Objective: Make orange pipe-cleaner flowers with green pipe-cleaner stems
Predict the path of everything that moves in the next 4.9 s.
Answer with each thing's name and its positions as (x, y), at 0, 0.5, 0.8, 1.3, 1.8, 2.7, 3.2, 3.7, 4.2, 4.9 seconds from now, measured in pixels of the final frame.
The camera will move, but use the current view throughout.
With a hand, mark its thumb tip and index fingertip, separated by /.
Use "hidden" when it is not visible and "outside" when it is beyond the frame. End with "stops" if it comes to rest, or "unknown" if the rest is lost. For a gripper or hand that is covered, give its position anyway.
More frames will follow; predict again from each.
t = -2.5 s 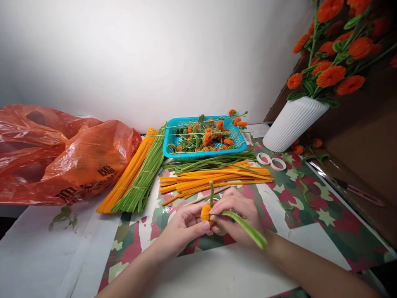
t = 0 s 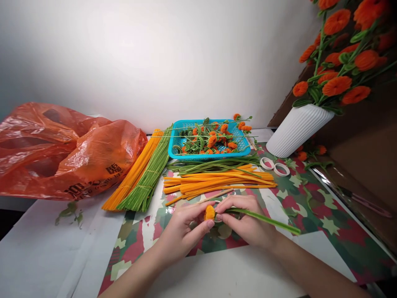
left hand: (212, 221)/(218, 203) (214, 225)/(222, 215) (214, 224)/(223, 214) (213, 225)/(221, 203) (213, 219)/(214, 206) (214, 215)/(215, 209) (211, 221)/(220, 211) (212, 218)/(215, 204) (212, 221)/(215, 219) (211, 209)/(209, 216)
right hand: (218, 214)/(216, 217) (218, 214)/(216, 216) (218, 213)/(215, 214) (219, 211)/(218, 213) (222, 214)/(217, 221) (221, 219)/(215, 228) (222, 213)/(222, 216) (216, 210)/(220, 205) (215, 210)/(216, 211) (212, 218)/(212, 214)

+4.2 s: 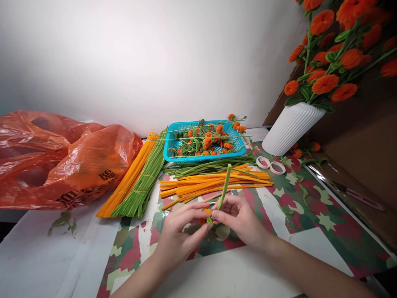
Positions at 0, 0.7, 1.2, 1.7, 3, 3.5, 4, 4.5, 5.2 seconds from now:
orange pipe-cleaner flower with green stem: (210, 215) (205, 218) (203, 217) (205, 210) (202, 207) (205, 208) (206, 216) (208, 215) (210, 220)
left hand: (209, 223)/(212, 222) (207, 211)/(206, 218) (207, 212)/(206, 220) (204, 213)/(206, 212) (201, 212)/(203, 216) (200, 216)/(207, 214) (205, 209)/(203, 208) (211, 216)/(204, 213) (211, 219)/(208, 220)
right hand: (211, 212)/(212, 213) (209, 220)/(208, 216) (214, 221)/(206, 229) (217, 215)/(211, 221) (212, 211)/(208, 216) (210, 210)/(212, 219) (211, 211)/(205, 202) (213, 214)/(208, 218) (215, 207)/(215, 201)

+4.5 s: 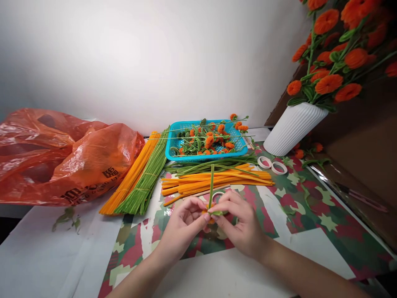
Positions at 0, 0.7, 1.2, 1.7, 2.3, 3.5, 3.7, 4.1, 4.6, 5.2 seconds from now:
orange pipe-cleaner flower with green stem: (210, 214) (212, 218) (210, 229) (210, 218) (213, 222) (209, 205) (206, 204) (208, 203) (205, 203) (209, 206)
left hand: (213, 214)/(206, 211) (213, 218)/(210, 218) (213, 221)/(209, 225) (211, 214)/(207, 217) (214, 218)/(210, 222) (208, 205)/(206, 212) (207, 207)/(205, 215) (206, 208)/(206, 216) (208, 203)/(205, 212) (204, 210)/(206, 216)
right hand: (215, 212)/(210, 216) (217, 205)/(216, 199) (215, 229)/(213, 233) (215, 217)/(215, 219) (212, 219)/(210, 219) (221, 207)/(214, 215) (215, 204)/(222, 210) (215, 204)/(225, 204) (215, 205)/(209, 208) (212, 210)/(215, 218)

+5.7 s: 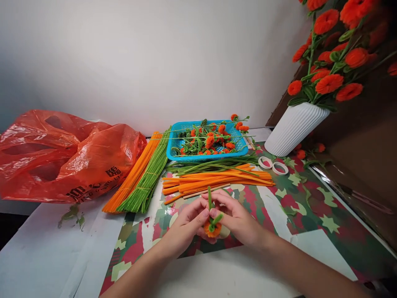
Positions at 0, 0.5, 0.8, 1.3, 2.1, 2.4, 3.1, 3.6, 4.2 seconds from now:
orange pipe-cleaner flower with green stem: (212, 225) (209, 208) (207, 210) (206, 212) (207, 216) (206, 209) (207, 207) (205, 213) (207, 207)
left hand: (211, 209)/(213, 216) (208, 208)/(209, 198) (206, 209)/(206, 203) (207, 208)/(206, 206) (209, 207)/(206, 209) (200, 200)/(198, 210) (204, 210)/(199, 222) (207, 207)/(195, 220) (203, 211)/(201, 223)
right hand: (208, 211)/(201, 202) (217, 207)/(217, 209) (216, 210)/(213, 211) (212, 208)/(216, 212) (219, 208)/(208, 217) (221, 206)/(212, 212) (212, 205)/(219, 205) (218, 211)/(211, 216) (212, 207)/(217, 215)

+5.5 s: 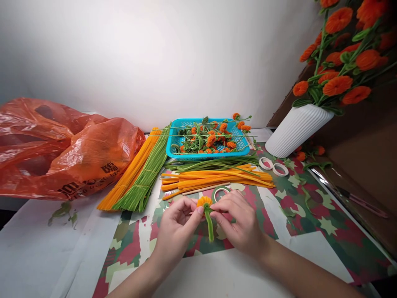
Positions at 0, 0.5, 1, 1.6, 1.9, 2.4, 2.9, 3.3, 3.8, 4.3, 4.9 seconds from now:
left hand: (205, 206)/(198, 215) (211, 210)/(207, 214) (206, 210)/(208, 214) (210, 204)/(206, 210) (209, 208)/(208, 212) (211, 204)/(205, 205) (206, 202)/(204, 197) (208, 206)/(205, 206) (207, 203)/(201, 205) (207, 204)/(203, 208) (211, 207)/(206, 210)
right hand: (215, 210)/(212, 212) (214, 214)/(210, 216) (214, 205)/(216, 215) (214, 203)/(216, 206) (214, 205)/(218, 212) (216, 201)/(218, 207) (208, 215)/(209, 214) (212, 210)/(213, 218) (211, 206)/(215, 204) (216, 204)/(213, 206) (217, 207)/(214, 215)

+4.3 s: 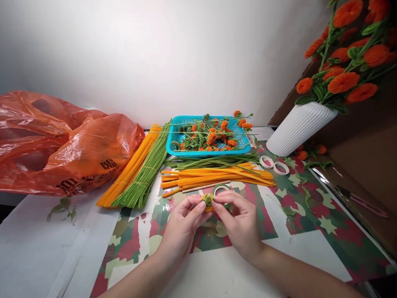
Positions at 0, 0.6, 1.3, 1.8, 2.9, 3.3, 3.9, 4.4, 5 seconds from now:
left hand: (207, 201)/(202, 206) (211, 205)/(206, 208) (207, 201)/(204, 207) (200, 213)/(205, 216) (206, 203)/(200, 210) (204, 215)/(211, 222) (206, 198)/(206, 199) (208, 201)/(203, 202) (209, 208)/(209, 200)
right hand: (215, 202)/(213, 204) (217, 205)/(213, 213) (213, 204)/(207, 206) (210, 199)/(211, 214) (212, 200)/(210, 208) (211, 199)/(209, 212) (213, 203)/(213, 203) (214, 206)/(208, 197) (212, 206)/(208, 208)

